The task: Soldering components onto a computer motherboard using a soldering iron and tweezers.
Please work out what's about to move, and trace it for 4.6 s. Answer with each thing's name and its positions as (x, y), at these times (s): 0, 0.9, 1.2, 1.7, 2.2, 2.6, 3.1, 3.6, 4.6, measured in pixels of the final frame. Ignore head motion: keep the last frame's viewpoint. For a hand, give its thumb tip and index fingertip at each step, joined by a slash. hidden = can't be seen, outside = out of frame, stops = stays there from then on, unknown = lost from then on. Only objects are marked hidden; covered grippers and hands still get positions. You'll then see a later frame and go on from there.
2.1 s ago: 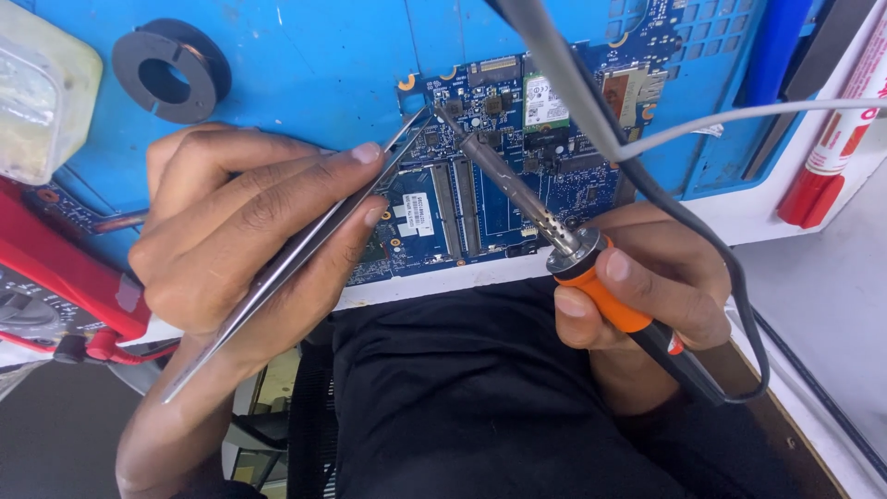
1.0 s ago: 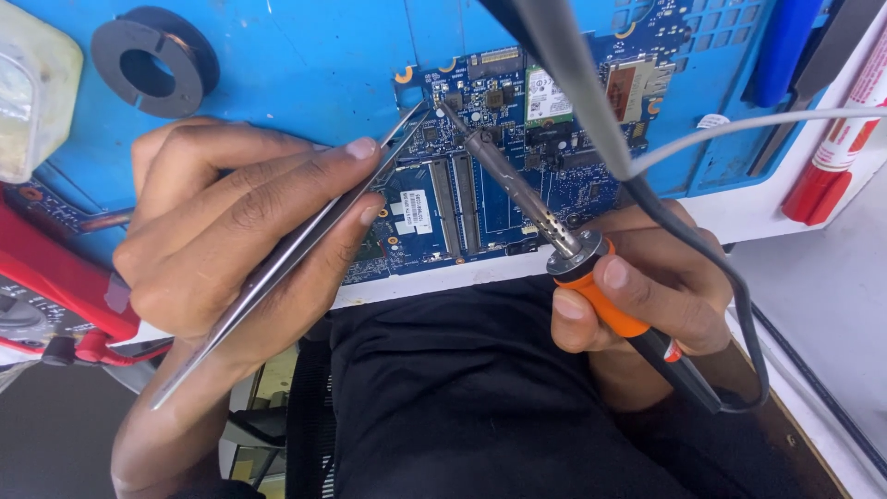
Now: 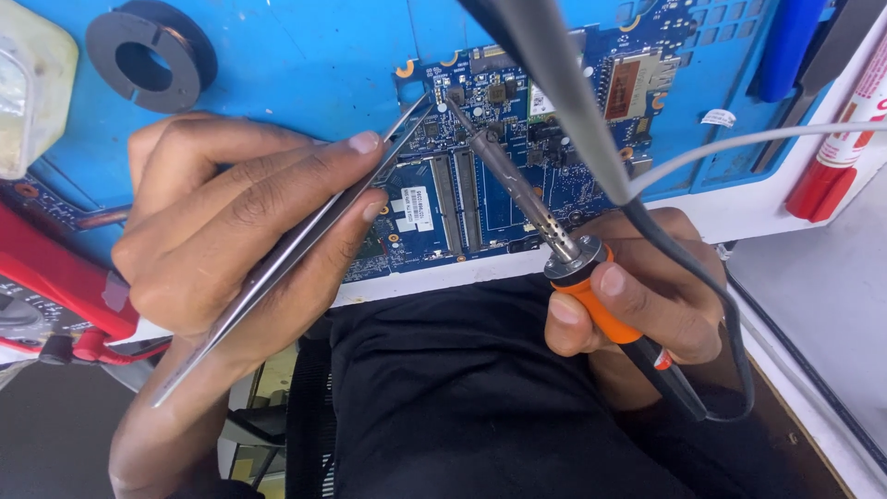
right hand: (567, 290)/(598, 270) (547, 283)/(585, 276) (548, 283)/(580, 274) (541, 276)/(573, 277) (550, 283)/(581, 277) (551, 289)/(588, 285) (552, 290)/(587, 282) stops

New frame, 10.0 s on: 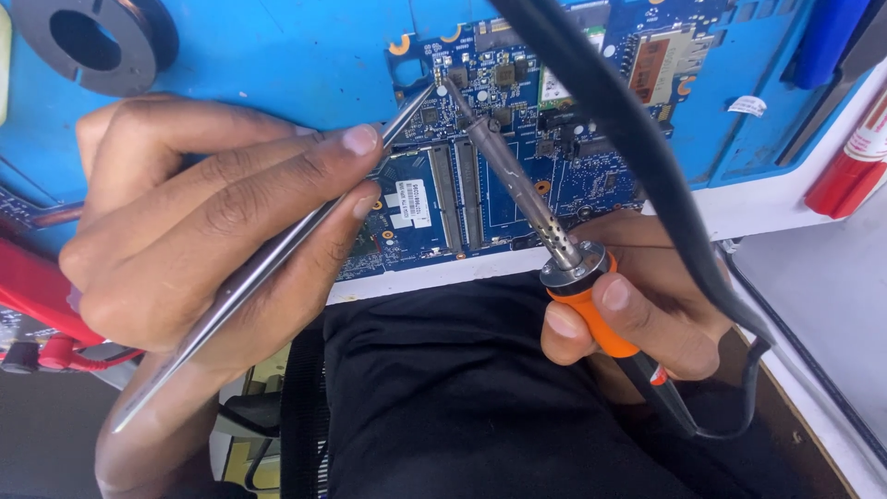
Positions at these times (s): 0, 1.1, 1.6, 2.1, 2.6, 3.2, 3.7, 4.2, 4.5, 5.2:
right hand: (557, 288)/(604, 283) (554, 284)/(596, 277) (557, 287)/(576, 299) (551, 289)/(576, 291) (550, 286)/(597, 288) (544, 295)/(597, 318) (549, 298)/(593, 306) (538, 293)/(567, 307) (556, 294)/(609, 338) (554, 297)/(577, 315)

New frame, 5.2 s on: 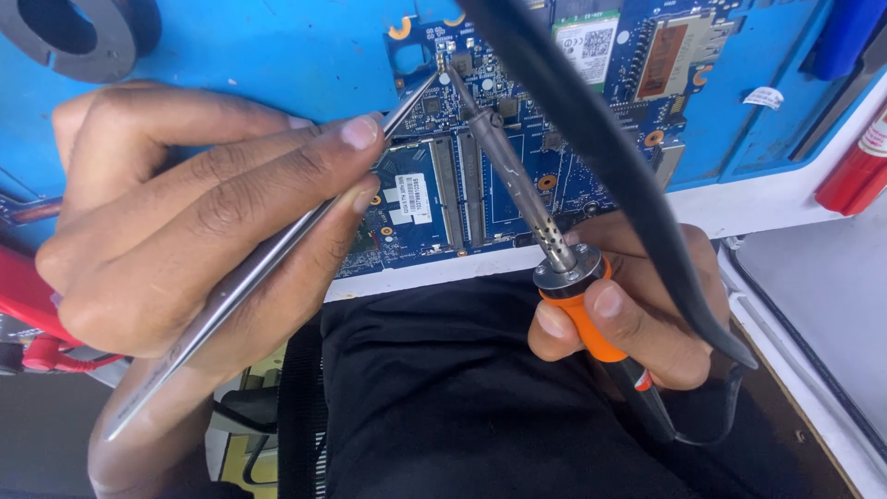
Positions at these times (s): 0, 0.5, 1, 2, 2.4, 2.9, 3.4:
metal tweezers: (272, 256) (271, 254) (268, 255) (258, 254) (245, 253) (261, 266) (267, 271)
orange-handled soldering iron: (570, 272) (571, 272) (572, 271) (579, 274) (571, 280) (575, 305) (532, 306)
left hand: (378, 176)/(372, 138) (374, 177)/(364, 138) (373, 182)/(358, 139) (369, 183)/(357, 139) (362, 178)/(343, 128) (318, 187)/(295, 141) (302, 169)/(295, 134)
right hand: (556, 296)/(580, 314) (552, 284)/(610, 289) (551, 280)/(596, 277) (558, 288)/(621, 279) (545, 295)/(569, 304) (544, 349)/(628, 347) (507, 354)/(577, 353)

